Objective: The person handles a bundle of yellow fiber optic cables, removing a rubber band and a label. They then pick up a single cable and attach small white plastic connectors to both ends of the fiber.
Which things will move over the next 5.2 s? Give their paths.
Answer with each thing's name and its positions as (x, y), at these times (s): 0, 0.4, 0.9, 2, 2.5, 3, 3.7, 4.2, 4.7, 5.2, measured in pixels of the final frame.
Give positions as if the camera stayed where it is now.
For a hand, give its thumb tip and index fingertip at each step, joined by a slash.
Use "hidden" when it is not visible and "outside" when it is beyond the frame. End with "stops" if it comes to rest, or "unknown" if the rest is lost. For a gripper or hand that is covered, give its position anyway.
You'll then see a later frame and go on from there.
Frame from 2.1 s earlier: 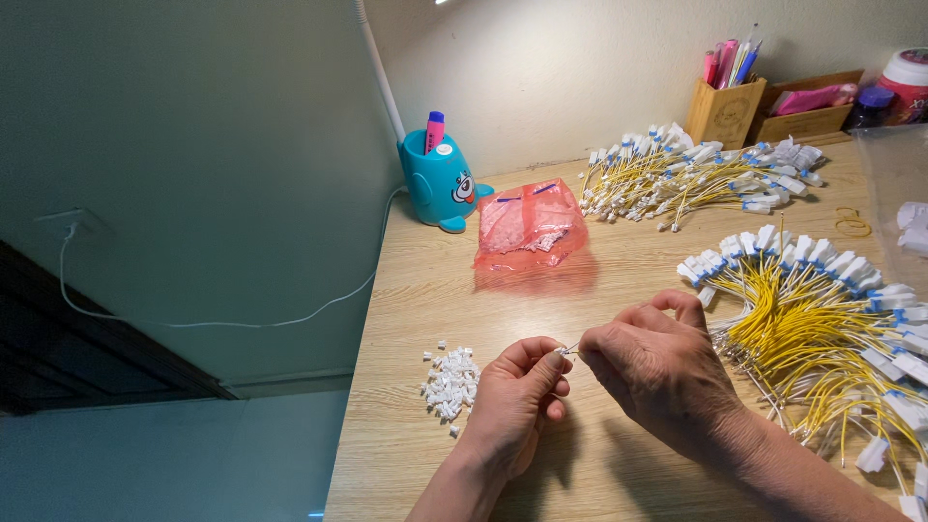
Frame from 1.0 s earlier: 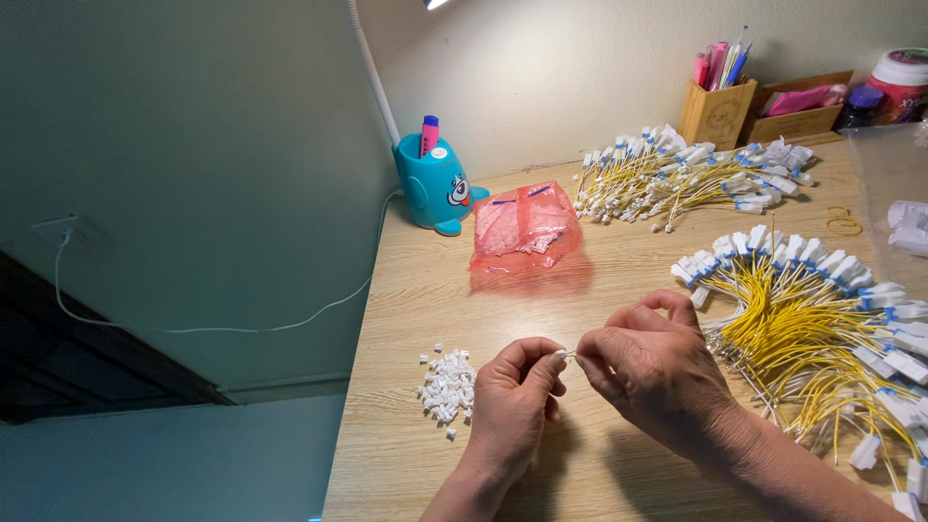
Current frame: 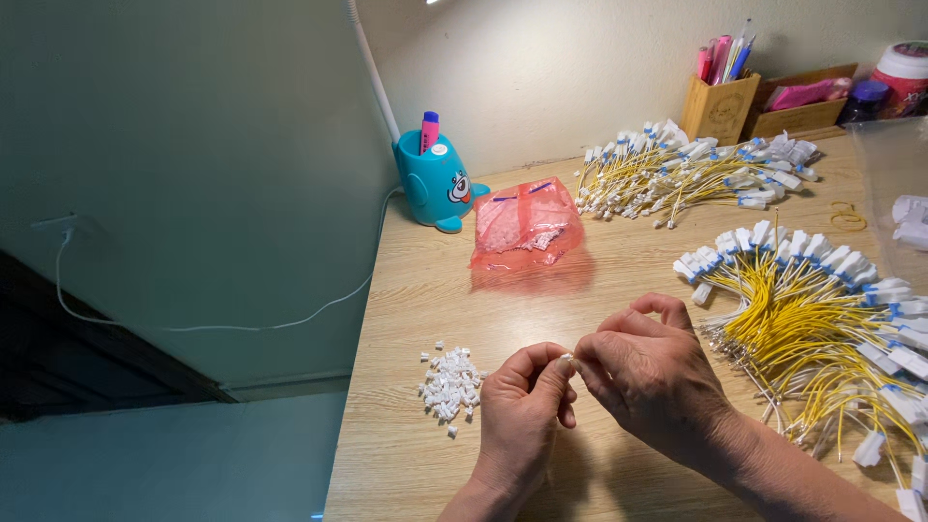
yellow and white cable with white-blue plug: (574, 358) (572, 348) (568, 327) (577, 315) (575, 321) (561, 319) (535, 313) (495, 293) stops
small white plastic connector: (567, 357) hidden hidden hidden hidden hidden hidden hidden hidden (447, 310)
yellow and white cable with white-blue plug: hidden (753, 456) (753, 456) (753, 456) (753, 456) (753, 456) (753, 456) (753, 456) (753, 456) (703, 450)
left hand: (571, 360)/(571, 361) (565, 347)/(563, 339) (527, 339)/(524, 332) (505, 331)/(502, 323) (503, 332)/(491, 319) (489, 329)/(469, 312) (469, 317)/(456, 297) (452, 300)/(456, 292) (448, 321)/(454, 304) (543, 398)/(547, 378)
right hand: (578, 354)/(586, 366) (582, 346)/(584, 354) (627, 311)/(599, 301) (644, 293)/(633, 290) (642, 314)/(635, 282) (628, 318)/(625, 269) (601, 314)/(598, 285) (541, 300)/(536, 288) (716, 293)/(701, 274) (690, 448)/(691, 441)

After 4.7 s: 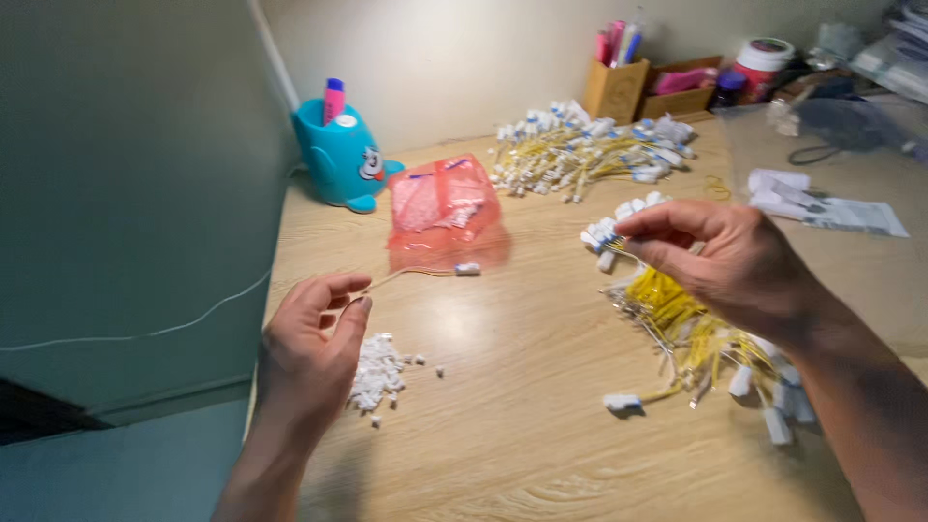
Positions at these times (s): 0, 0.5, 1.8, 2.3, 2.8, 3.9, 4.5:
yellow and white cable with white-blue plug: (663, 393) (619, 401) (505, 330) (527, 358) (493, 370) (497, 376) (514, 372)
left hand: (366, 302)/(373, 284) (472, 372)/(475, 352) (454, 341)/(461, 356) (480, 366)/(490, 369) (484, 362)/(481, 345) (473, 360)/(475, 370) (350, 317)/(351, 299)
right hand: (626, 254)/(612, 238) (608, 402)/(608, 395) (555, 301)/(552, 310) (562, 325)/(567, 295) (497, 366)/(499, 367) (499, 358)/(499, 367) (506, 345)/(507, 347)

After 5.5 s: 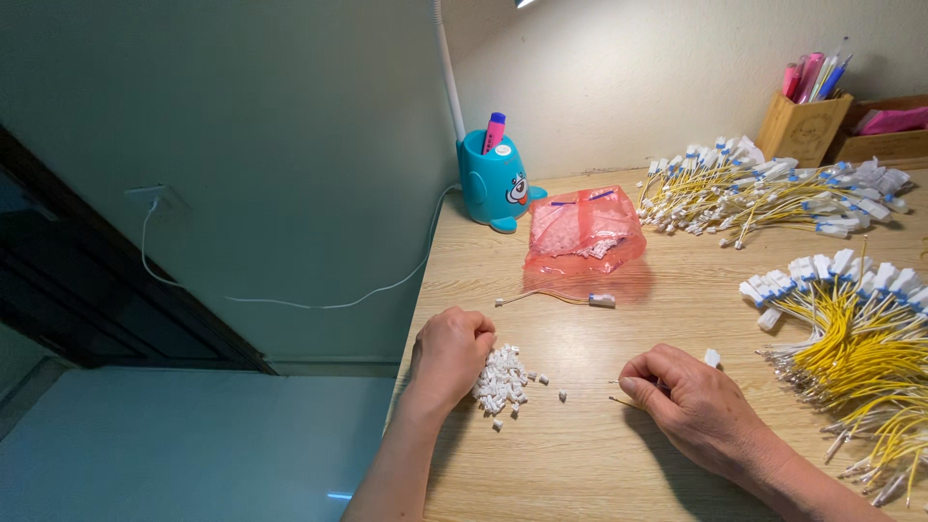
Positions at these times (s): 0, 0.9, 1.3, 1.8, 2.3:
yellow and white cable with white-blue plug: (629, 402) (637, 409) (640, 416) (640, 419) (640, 427)
left hand: (488, 332)/(493, 337) (607, 371)/(610, 363) (611, 375)/(615, 367) (614, 377)/(617, 370) (620, 378)/(622, 375)

